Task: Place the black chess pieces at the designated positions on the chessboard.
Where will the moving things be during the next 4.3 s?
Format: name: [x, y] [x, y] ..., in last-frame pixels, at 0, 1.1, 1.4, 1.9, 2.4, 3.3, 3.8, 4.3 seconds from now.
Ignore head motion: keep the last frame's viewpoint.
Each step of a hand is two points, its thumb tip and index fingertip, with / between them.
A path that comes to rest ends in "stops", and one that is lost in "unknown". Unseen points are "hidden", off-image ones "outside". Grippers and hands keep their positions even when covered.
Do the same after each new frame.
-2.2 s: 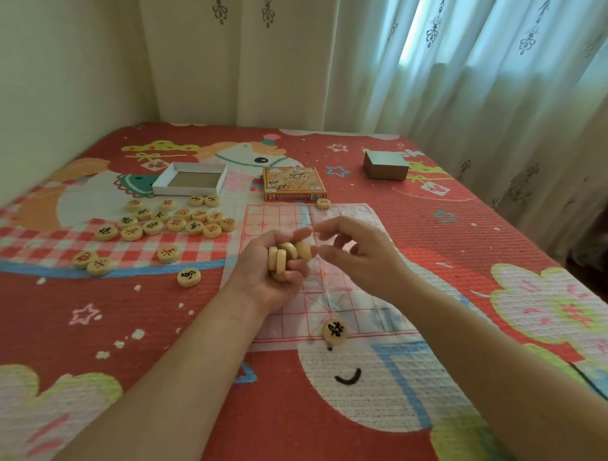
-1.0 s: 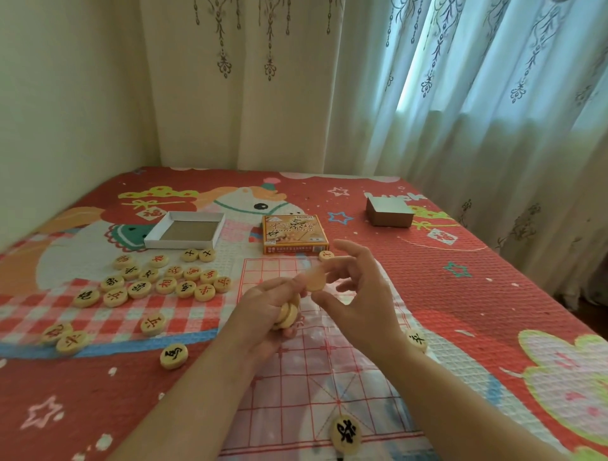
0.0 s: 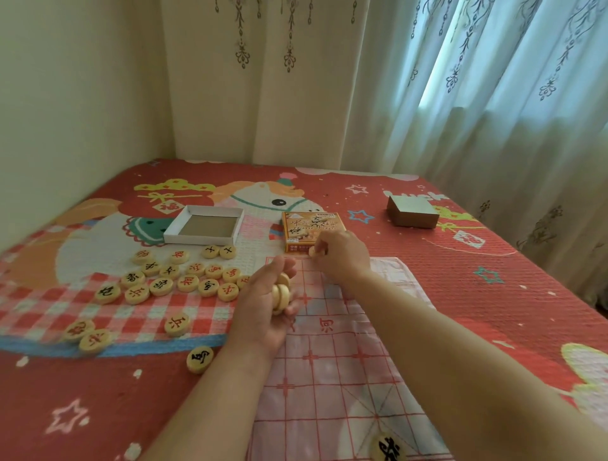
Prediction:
handful of wooden chess pieces: [280, 296] [317, 323] [311, 324] [314, 329] [316, 331] [297, 318] [307, 326] [306, 326]
red cannon chess piece: hidden [326, 304] [331, 300] [338, 295] [342, 293] [396, 280] [398, 282] [401, 286]
left hand: [287, 255]/[296, 265] [325, 270]/[344, 292] [324, 282]/[338, 294] [331, 281]/[337, 295] [333, 287]/[332, 295] [309, 295]/[325, 289] [321, 283]/[332, 287] [317, 276]/[335, 289]
right hand: [317, 248]/[314, 249] [324, 301]/[310, 290] [325, 297]/[328, 287] [334, 304]/[338, 294] [331, 304]/[344, 273] [389, 278]/[401, 281] [366, 268]/[371, 264] [314, 301]/[311, 283]

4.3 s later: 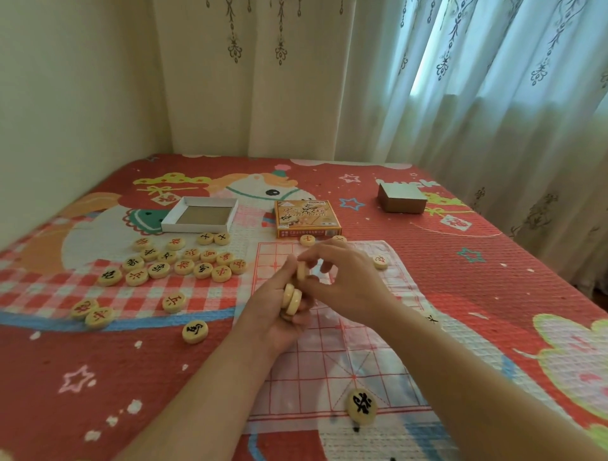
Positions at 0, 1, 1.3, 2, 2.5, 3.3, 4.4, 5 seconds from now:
handful of wooden chess pieces: [291, 300] [258, 284] [253, 285] [277, 296] [300, 307] [307, 317] [284, 305] [288, 307]
black soldier chess piece: [302, 271] [331, 260] [379, 259] [381, 323] hidden hidden [384, 321] [384, 321]
red soldier chess piece: hidden hidden hidden hidden [322, 301] [338, 293] [408, 263] [406, 276]
left hand: [301, 255]/[317, 266] [270, 255]/[271, 253] [259, 261]/[272, 258] [287, 281]/[299, 274] [315, 299]/[324, 295] [329, 282]/[331, 293] [294, 285]/[310, 281] [304, 280]/[315, 269]
right hand: [298, 278]/[295, 261] [323, 260]/[322, 246] [371, 258]/[378, 249] [377, 324]/[383, 318] [353, 304]/[343, 285] [347, 296]/[336, 276] [401, 262]/[408, 258] [433, 263]/[410, 253]

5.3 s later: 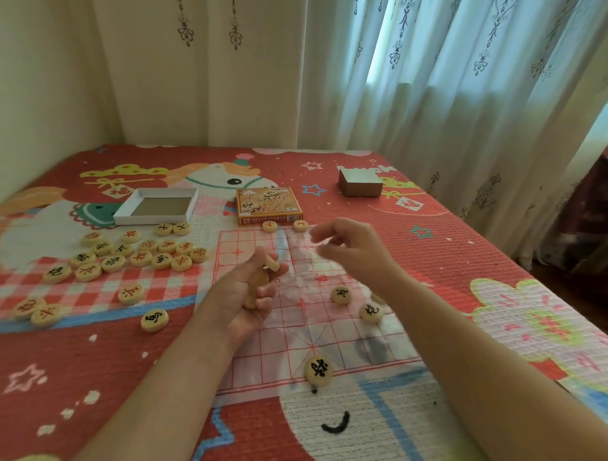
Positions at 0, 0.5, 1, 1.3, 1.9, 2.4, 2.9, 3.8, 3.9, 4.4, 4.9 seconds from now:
handful of wooden chess pieces: [254, 290] [265, 291] [265, 283] [269, 283] hidden hidden hidden hidden hidden hidden hidden
black soldier chess piece: [271, 264] [283, 259] [281, 262] [290, 263] [374, 262] [357, 279] [302, 303] stops
black soldier chess piece: hidden hidden hidden hidden [275, 279] [274, 272] [269, 267] [288, 266] [290, 266] [279, 267] [254, 307]
black chariot chess piece: hidden hidden hidden hidden [264, 301] [254, 304] hidden hidden hidden hidden [199, 287]
left hand: [269, 247]/[280, 258] [277, 250]/[290, 261] [276, 253]/[279, 263] [278, 253]/[286, 267] [281, 273]/[285, 270] [279, 262]/[281, 266] [272, 259]/[270, 258] [283, 266]/[287, 273] [284, 266]/[287, 273] [272, 260]/[269, 272] [196, 305]/[190, 271]
right hand: [317, 249]/[310, 235] [285, 251]/[280, 245] [275, 275]/[272, 248] [282, 274]/[284, 250] [368, 273]/[374, 259] [353, 287]/[357, 272] [295, 304]/[297, 297] [298, 260]/[289, 255] [304, 262]/[291, 255] [269, 273]/[269, 248] [245, 307]/[251, 295]

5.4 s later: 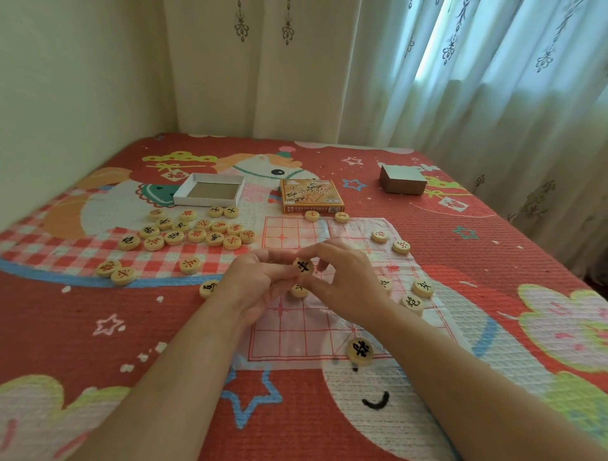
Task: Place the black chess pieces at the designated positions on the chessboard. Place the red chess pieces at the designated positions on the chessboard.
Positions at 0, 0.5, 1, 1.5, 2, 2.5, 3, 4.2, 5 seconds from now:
black chariot chess piece: [304, 267] [304, 267] [254, 340] [247, 350] stops
handful of red and black chess pieces: hidden hidden hidden [233, 236] [234, 235] [221, 233] [230, 224] [203, 234] [259, 243]
left hand: [300, 272]/[299, 257] [295, 263]/[298, 254] [259, 248]/[257, 238] [198, 243]/[202, 239] [204, 251]/[198, 252] [198, 258]/[199, 260] [196, 266]/[188, 280] [215, 280]/[205, 267] [129, 267]/[134, 252]
right hand: [297, 275]/[294, 251] [294, 277]/[298, 255] [246, 355]/[255, 333] [271, 276]/[261, 279] [244, 233]/[236, 223] [220, 239]/[214, 236] [231, 226]/[228, 225] [204, 241]/[194, 235] [268, 249]/[251, 245]

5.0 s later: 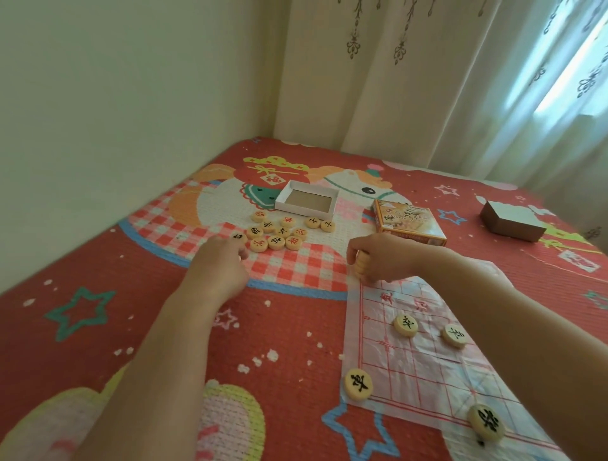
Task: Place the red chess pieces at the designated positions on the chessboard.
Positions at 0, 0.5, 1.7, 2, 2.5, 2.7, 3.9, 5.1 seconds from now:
handful of red and black chess pieces: [362, 265] [324, 247] [351, 283] [353, 289] [344, 281] [338, 273] [368, 298] [371, 287]
red chariot chess piece: hidden hidden [366, 271] [373, 275] [398, 243] [384, 237] [367, 238] [367, 238]
red soldier chess piece: hidden hidden hidden hidden hidden hidden [388, 291] [394, 257]
left hand: [241, 264]/[245, 250] [254, 267]/[261, 263] [358, 260]/[379, 258] [362, 261]/[386, 263] [348, 253]/[366, 252] [343, 244]/[357, 242] [393, 269]/[415, 289] [391, 246]/[399, 260]
right hand: [369, 273]/[351, 265] [320, 263]/[309, 246] [363, 275]/[349, 250] [369, 283]/[371, 240] [385, 255]/[389, 238] [374, 239]/[382, 227] [384, 281]/[353, 265] [387, 272]/[407, 234]

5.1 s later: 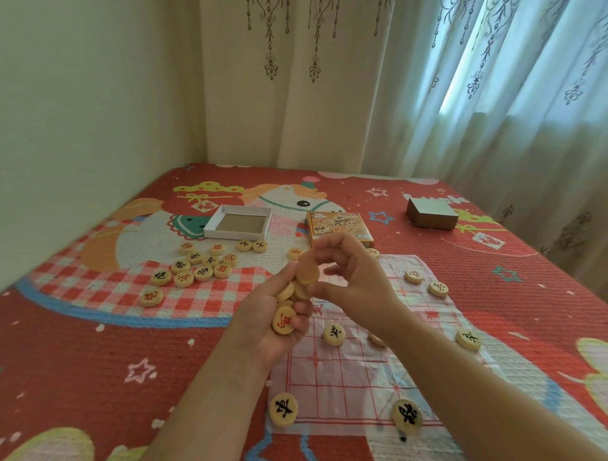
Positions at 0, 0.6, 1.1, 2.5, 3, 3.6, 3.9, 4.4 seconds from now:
handful of red and black chess pieces: [287, 307] [279, 304] [283, 307] [302, 319] [273, 301] [269, 300] [276, 309] [283, 319]
red soldier chess piece: [307, 273] [387, 255] [402, 284] hidden hidden hidden hidden [400, 291]
red horse chess piece: hidden hidden hidden [324, 278] [324, 246] [310, 251] stops
round wooden chess piece: hidden hidden hidden hidden hidden [277, 279] [286, 274] [301, 278]
left hand: [302, 262]/[313, 274] [275, 260]/[290, 278] [280, 282]/[299, 285] [318, 277]/[327, 285] [267, 262]/[284, 263] [275, 272]/[285, 260] [279, 259]/[297, 265] [300, 261]/[308, 280]
right hand: [303, 289]/[314, 249] [380, 259]/[389, 256] [395, 281]/[399, 280] [318, 292]/[313, 259] [325, 246]/[319, 234] [324, 243]/[312, 244] [328, 245]/[316, 243] [301, 283]/[300, 277]

